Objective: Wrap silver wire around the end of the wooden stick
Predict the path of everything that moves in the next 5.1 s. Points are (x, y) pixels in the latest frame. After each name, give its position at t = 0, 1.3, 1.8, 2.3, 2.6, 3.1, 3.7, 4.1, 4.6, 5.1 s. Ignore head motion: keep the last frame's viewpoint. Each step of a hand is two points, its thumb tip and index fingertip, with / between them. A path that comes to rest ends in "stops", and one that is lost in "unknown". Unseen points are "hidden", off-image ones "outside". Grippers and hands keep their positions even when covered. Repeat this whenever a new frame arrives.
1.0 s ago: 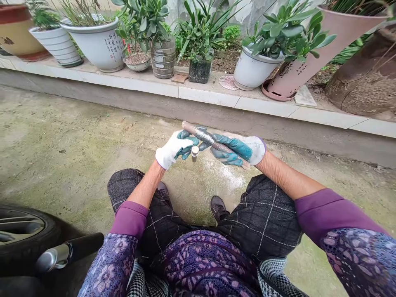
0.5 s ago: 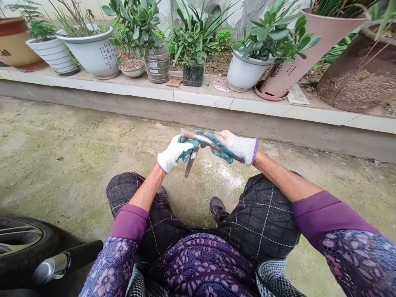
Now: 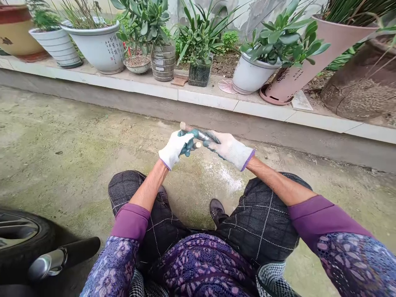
thick wooden stick with silver wire coil: (207, 138) (211, 131) (211, 154) (213, 156) (211, 139) (203, 143) (209, 145) (209, 144) (210, 145) (215, 139)
thin wooden stick with small wire band: (197, 146) (189, 180) (188, 178) (188, 177) (187, 176) (185, 167) (187, 179) (188, 177) (190, 175) (189, 174)
left hand: (197, 134)/(192, 140) (197, 145)/(199, 144) (198, 154)/(199, 154) unknown
right hand: (206, 144)/(203, 140) (209, 138)/(208, 135) (213, 161)/(209, 161) (216, 162)/(216, 161) (211, 144)/(210, 140) (198, 150)/(200, 152) (208, 154)/(206, 148) (208, 150)/(204, 152) (206, 151)/(207, 151) (207, 147)/(211, 147)

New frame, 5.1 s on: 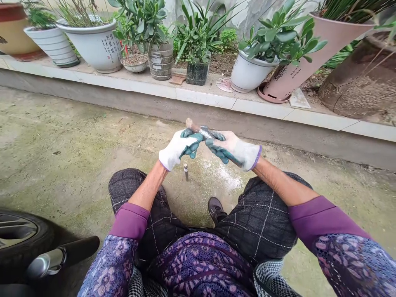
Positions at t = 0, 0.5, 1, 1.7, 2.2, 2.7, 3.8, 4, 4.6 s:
thick wooden stick with silver wire coil: (212, 138) (215, 139) (213, 163) (212, 140) (203, 143) (204, 142) (187, 159) (184, 159) (171, 144)
thin wooden stick with small wire band: (186, 172) (188, 172) (186, 170) (193, 170) (181, 181) (179, 172) (180, 170) (187, 169) (210, 182)
left hand: (204, 140)/(198, 141) (207, 138)/(203, 137) (199, 158)/(203, 157) (200, 143)/(200, 143) (195, 137)/(193, 138) (195, 135)/(190, 140) (192, 128)/(195, 138) (194, 128)/(199, 140) (187, 127)/(183, 128)
right hand: (204, 146)/(208, 146) (209, 146)/(210, 145) (215, 171)/(212, 171) (210, 146)/(210, 144) (197, 146)/(201, 151) (199, 144)/(197, 146) (200, 136)/(199, 133) (195, 147)/(195, 141) (205, 147)/(204, 150)

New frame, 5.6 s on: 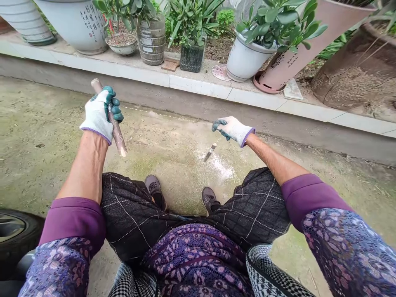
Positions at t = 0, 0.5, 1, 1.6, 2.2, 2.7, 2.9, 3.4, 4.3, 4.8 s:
thick wooden stick with silver wire coil: hidden hidden hidden (166, 141) (171, 148) (171, 145) (171, 143) (171, 136) (179, 133) (172, 129)
thin wooden stick with small wire band: (210, 152) (222, 162) (222, 152) (209, 155) (203, 158) (201, 162) (201, 160) (216, 160) (214, 161) (213, 162)
right hand: (215, 130)/(213, 132) (232, 133)/(230, 134) (232, 126)/(228, 122) (184, 138)/(185, 139) (185, 136)/(185, 137) (178, 132)/(183, 138) (182, 130)/(191, 137) (204, 129)/(203, 126) (175, 148)/(178, 147) (190, 140)/(186, 138)

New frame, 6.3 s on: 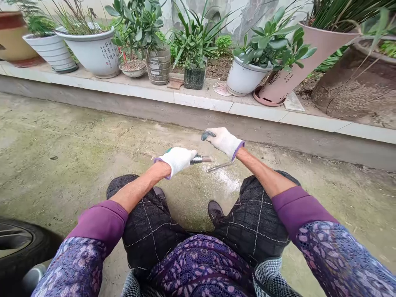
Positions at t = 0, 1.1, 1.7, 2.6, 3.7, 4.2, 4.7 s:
thick wooden stick with silver wire coil: (184, 159) (184, 152) (175, 154) (181, 154) (181, 146) (184, 156) (174, 148)
thin wooden stick with small wire band: (220, 167) (222, 174) (219, 173) (215, 171) (216, 174) (211, 173) (200, 178)
left hand: (188, 160)/(190, 159) (191, 153)/(191, 150) (181, 155)/(183, 155) (184, 156)/(183, 157) (191, 148)/(189, 148) (188, 156)/(188, 157) (180, 148)/(180, 147)
right hand: (206, 139)/(202, 142) (203, 149)/(199, 152) (197, 148)/(195, 152) (199, 162)/(199, 164) (202, 151)/(199, 154) (205, 146)/(202, 148) (193, 159)/(192, 163)

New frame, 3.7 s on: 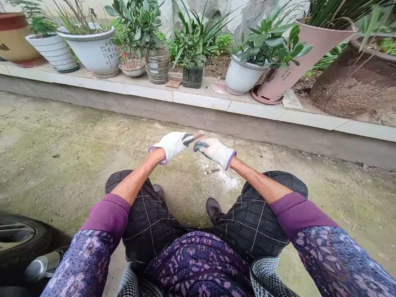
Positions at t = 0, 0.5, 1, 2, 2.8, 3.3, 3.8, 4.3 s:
thick wooden stick with silver wire coil: (178, 143) (182, 153) (172, 145) (174, 147) (180, 145) (184, 152) (176, 144) (182, 152)
thin wooden stick with small wire band: (213, 171) (208, 169) (197, 175) hidden (199, 173) (207, 172) (193, 165) (206, 171)
left hand: (189, 145)/(186, 145) (185, 153)/(186, 154) (178, 145)/(178, 145) (180, 147)/(180, 147) (185, 150)/(185, 149) (189, 154)/(189, 154) (182, 144)/(182, 145) (187, 156)/(187, 155)
right hand: (199, 147)/(196, 151) (202, 143)/(200, 145) (190, 156)/(189, 160) unknown

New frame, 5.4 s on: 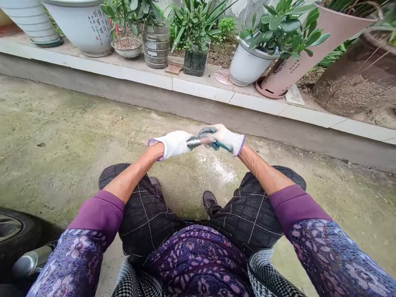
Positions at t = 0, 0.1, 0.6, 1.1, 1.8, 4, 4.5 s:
thick wooden stick with silver wire coil: (184, 144) (184, 139) (178, 136) (191, 120) (147, 118) hidden (108, 118)
thin wooden stick with small wire band: (197, 150) (196, 149) (197, 163) (187, 153) (211, 144) hidden (257, 157)
left hand: (190, 147)/(189, 147) (190, 144)/(189, 144) (185, 139)/(185, 138) (207, 127)/(203, 126) (160, 101)/(156, 105) unknown
right hand: (201, 139)/(200, 141) (198, 139)/(197, 141) (196, 151)/(192, 153) (193, 153)/(190, 140) (201, 130)/(201, 130) unknown

